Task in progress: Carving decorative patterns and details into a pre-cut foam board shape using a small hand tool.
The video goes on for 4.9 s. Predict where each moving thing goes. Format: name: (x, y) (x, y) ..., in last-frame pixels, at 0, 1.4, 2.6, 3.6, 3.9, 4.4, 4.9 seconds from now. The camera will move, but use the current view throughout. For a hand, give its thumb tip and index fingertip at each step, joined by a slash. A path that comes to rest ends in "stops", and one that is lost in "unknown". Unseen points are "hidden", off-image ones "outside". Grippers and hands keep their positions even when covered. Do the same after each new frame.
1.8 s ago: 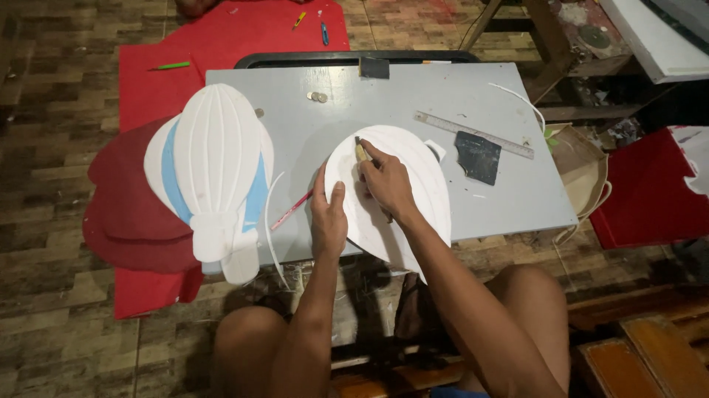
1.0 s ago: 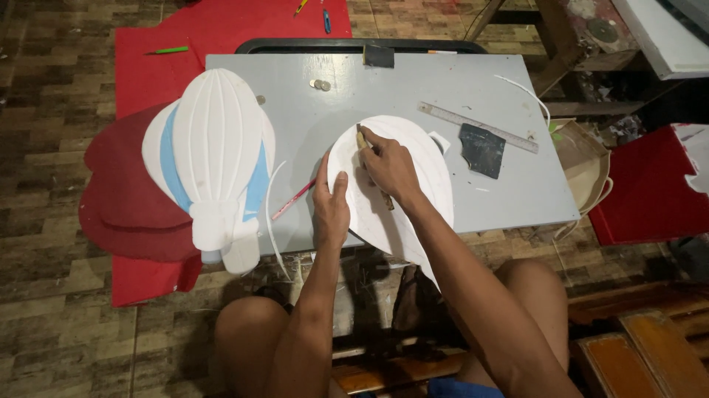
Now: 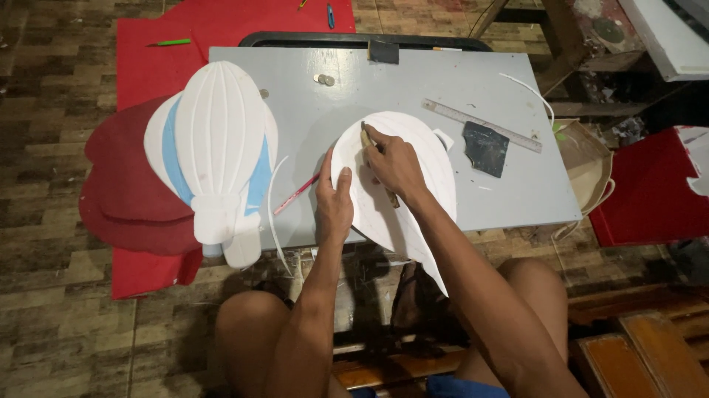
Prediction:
wooden-handled carving knife: (369, 143) (368, 146) (371, 158) (371, 175) (374, 181) (377, 194) (381, 204)
right hand: (372, 154)/(367, 129) (368, 160)/(364, 133) (377, 171)/(369, 146) (380, 187)/(369, 163) (381, 193)/(369, 168) (387, 203)/(372, 179) (390, 213)/(372, 188)

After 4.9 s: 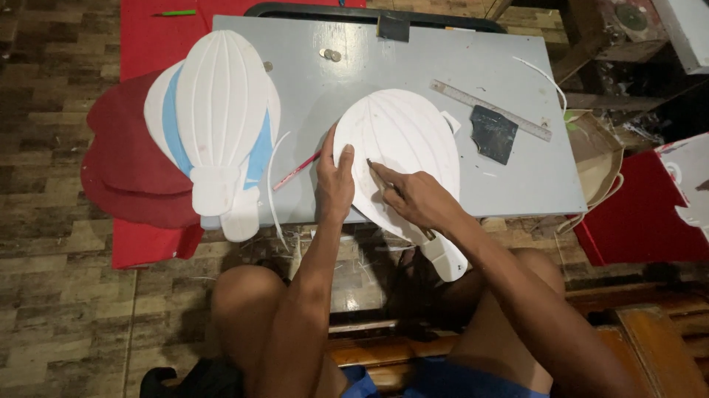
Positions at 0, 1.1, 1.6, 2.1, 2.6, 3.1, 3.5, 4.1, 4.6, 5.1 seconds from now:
white foam hot-air balloon cutout: (400, 168) (399, 167) (398, 166) (397, 164) (395, 165) (396, 163) (395, 163) (396, 164) (391, 102) (432, 114)
wooden-handled carving knife: (382, 184) (391, 201) (397, 212) (407, 221) (417, 231) (429, 237) (438, 244) (458, 241) (542, 201) (520, 133)
left hand: (346, 145)/(334, 125) (345, 145)/(333, 126) (343, 145)/(330, 127) (342, 142)/(329, 123) (341, 142)/(328, 124) (341, 142)/(328, 123) (342, 142)/(328, 123) (342, 143)/(327, 125) (340, 160)/(326, 151) (355, 170)/(351, 152)
right hand: (390, 192)/(374, 167) (405, 216)/(382, 188) (416, 227)/(386, 196) (424, 236)/(394, 207) (431, 243)/(404, 219) (440, 251)/(413, 225) (453, 257)/(424, 231) (472, 257)/(438, 225) (549, 188)/(536, 182) (492, 125)/(498, 132)

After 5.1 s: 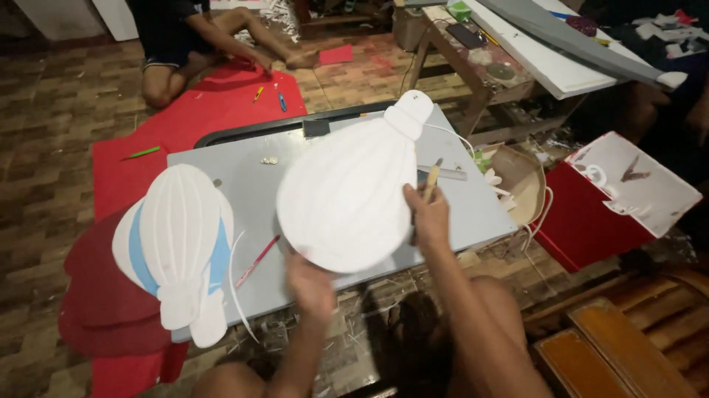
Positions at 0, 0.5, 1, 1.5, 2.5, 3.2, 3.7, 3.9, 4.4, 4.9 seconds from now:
white foam hot-air balloon cutout: (352, 190) (341, 276) stops
wooden-handled carving knife: (429, 188) (382, 230) (355, 222) (349, 222) (347, 222) (349, 224) (350, 225) (349, 224) (351, 227) (354, 231)
left hand: (298, 250)/(295, 236) (330, 246)/(307, 227) (329, 245)/(308, 230) (329, 245)/(308, 231) (328, 246)/(306, 230) stops
right hand: (403, 188)/(414, 190) (371, 248)/(377, 240) (366, 229)/(357, 217) (363, 227)/(350, 220) (363, 227)/(349, 221) (366, 231)/(351, 223) (368, 233)/(352, 223) (366, 231)/(351, 222) (368, 235)/(354, 227) (369, 238)/(357, 231)

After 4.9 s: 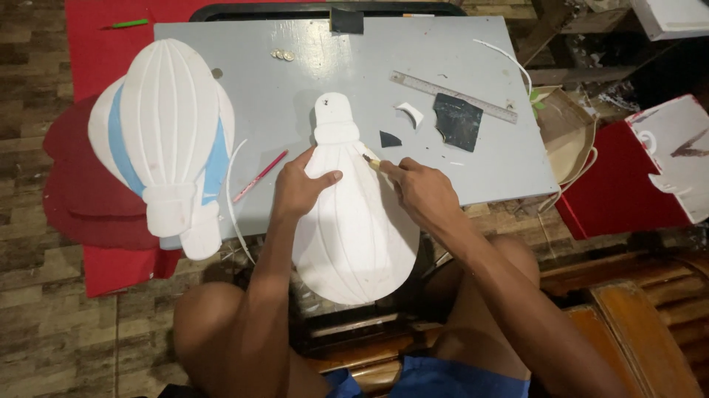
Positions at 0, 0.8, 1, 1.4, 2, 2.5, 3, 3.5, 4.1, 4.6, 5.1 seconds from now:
wooden-handled carving knife: (379, 166) (382, 171) (385, 177) (386, 181) (389, 186) (390, 188) (390, 185) (390, 187) (394, 190) (395, 194) (397, 200)
right hand: (396, 177)/(382, 167) (399, 183)/(386, 175) (402, 189)/(392, 183) (402, 191)/(394, 188) (407, 198)/(393, 190) (408, 208)/(391, 188) (409, 198)/(396, 187) (407, 200)/(397, 190) (411, 205)/(405, 199) (413, 211)/(407, 207) (415, 217)/(409, 213)

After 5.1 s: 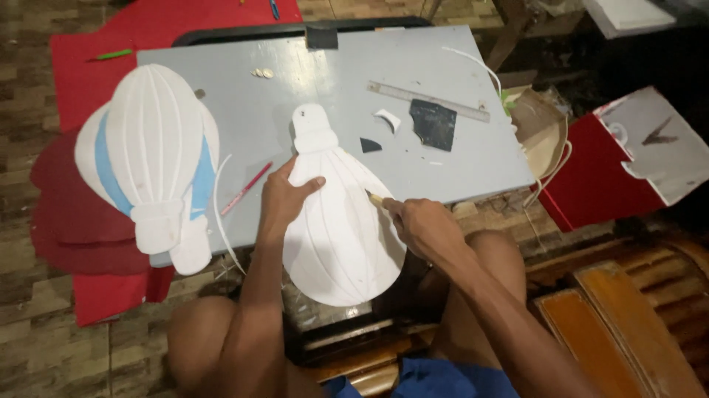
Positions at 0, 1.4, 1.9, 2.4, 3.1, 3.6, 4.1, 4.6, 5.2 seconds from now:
white foam hot-air balloon cutout: (341, 218) (338, 216) (333, 198) (338, 195) stops
wooden-handled carving knife: (380, 202) (386, 224) (385, 190) (384, 181) (384, 185) (386, 188) (388, 192) (392, 197) (394, 204)
left hand: (325, 181)/(298, 158) (320, 179)/(296, 157) (299, 163)/(247, 143) (359, 197)/(348, 175) stops
right hand: (398, 217)/(393, 214) (402, 242)/(395, 236) (409, 204)/(394, 188) (410, 193)/(399, 191) (406, 201)/(396, 193) (409, 204)/(396, 197) (409, 207)/(398, 202) (412, 213)/(403, 208) (414, 220)/(405, 212)

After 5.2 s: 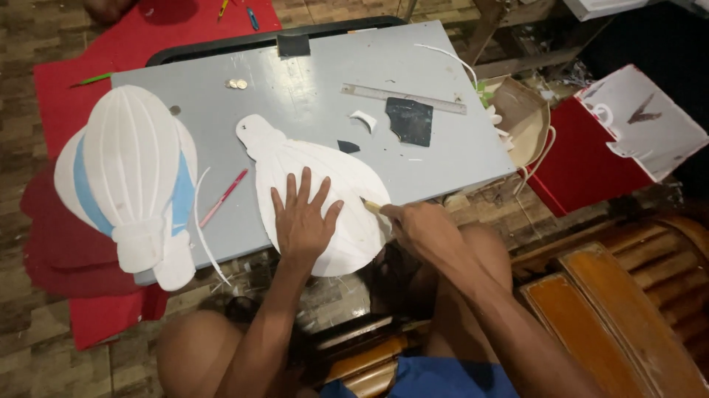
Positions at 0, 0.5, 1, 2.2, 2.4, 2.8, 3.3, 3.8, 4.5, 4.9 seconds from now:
white foam hot-air balloon cutout: (319, 200) (312, 196) (303, 182) stops
wooden-handled carving knife: (377, 209) (373, 204) (368, 189) (369, 195) (370, 197) (373, 204) (374, 210) stops
right hand: (398, 224)/(389, 216) (396, 222)/(386, 212) (389, 200)/(384, 199) (391, 207)/(382, 201) (393, 211)/(384, 205) (392, 217)/(384, 210) (395, 226)/(388, 220) (395, 227)/(388, 220) (395, 234)/(387, 223) (395, 238)/(388, 228)

